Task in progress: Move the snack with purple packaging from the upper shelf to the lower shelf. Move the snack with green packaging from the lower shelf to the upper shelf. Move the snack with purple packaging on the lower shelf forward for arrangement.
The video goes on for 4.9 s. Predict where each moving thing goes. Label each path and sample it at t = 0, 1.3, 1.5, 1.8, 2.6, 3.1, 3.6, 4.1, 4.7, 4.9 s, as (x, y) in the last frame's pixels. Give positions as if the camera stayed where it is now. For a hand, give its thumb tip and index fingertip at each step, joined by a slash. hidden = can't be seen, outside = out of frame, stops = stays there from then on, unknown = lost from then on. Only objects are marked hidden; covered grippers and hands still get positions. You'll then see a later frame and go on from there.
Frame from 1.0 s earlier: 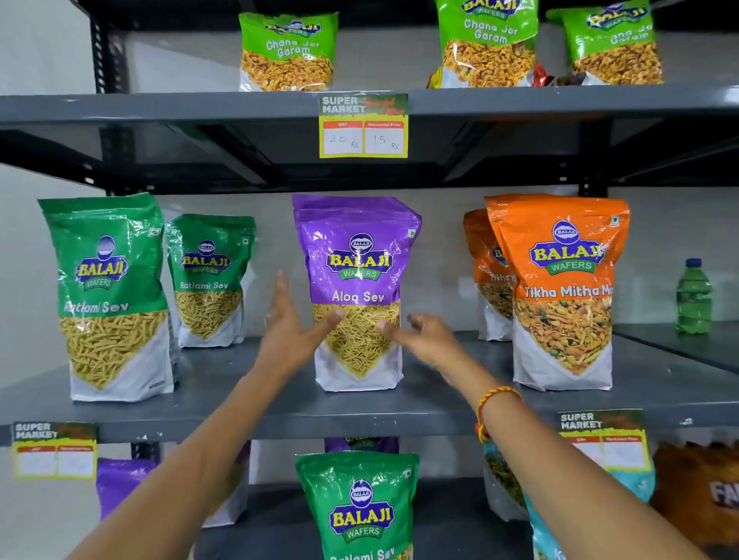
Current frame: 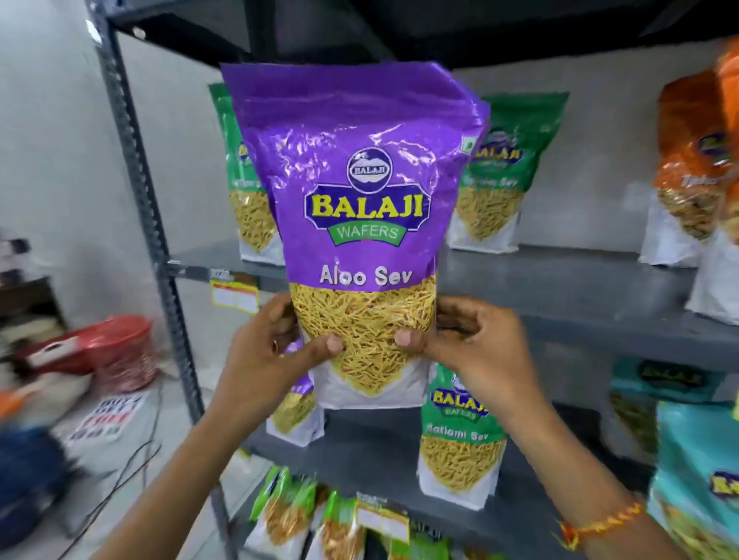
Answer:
purple Balaji Aloo Sev packet: (363, 237) (359, 380) stops
green Balaji Ratlami Sev packet: (462, 433) (462, 433) (462, 433) (461, 419) (526, 306) (496, 178) (495, 179) (490, 175) (492, 210) (492, 210)
left hand: (346, 349)/(328, 301) (337, 440)/(316, 411) (401, 472)/(391, 441) (440, 473)/(434, 450) (506, 440)/(482, 367) (468, 240)/(472, 228) (468, 237)/(468, 233) (465, 251)/(457, 247) (438, 245)/(424, 232) (386, 343)/(374, 346)
right hand: (401, 346)/(404, 312) (376, 423)/(386, 403) (473, 433)/(485, 436) (474, 449)/(483, 443) (574, 398)/(576, 359) (521, 211)/(523, 232) (511, 250)/(519, 242) (504, 251)/(515, 253) (501, 226)/(515, 213) (408, 305)/(404, 310)

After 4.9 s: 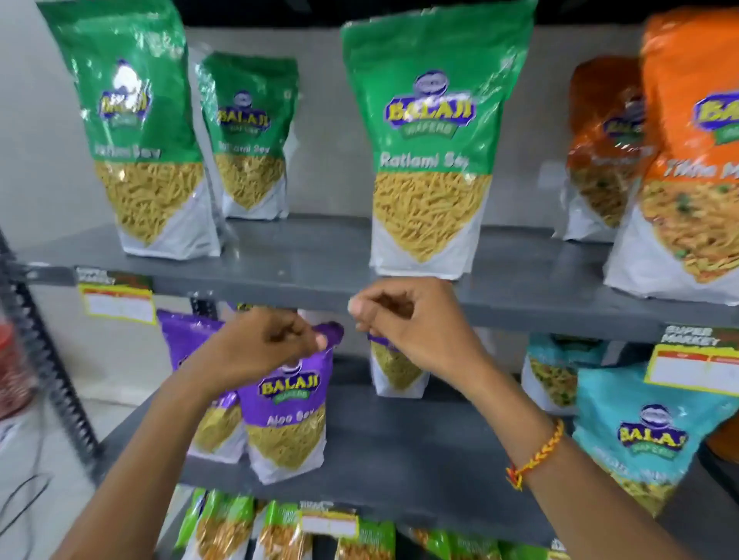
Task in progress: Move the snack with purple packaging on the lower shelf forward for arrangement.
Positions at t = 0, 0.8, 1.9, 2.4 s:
purple Balaji Aloo Sev packet: (286, 406) (337, 396) (403, 407) (404, 407)
left hand: (327, 347)/(312, 352) (332, 448)/(313, 424) (390, 457)/(374, 424) (393, 455)/(375, 427)
right hand: (352, 304)/(347, 311) (363, 419)/(366, 406) (403, 458)/(421, 450) (404, 453)/(420, 451)

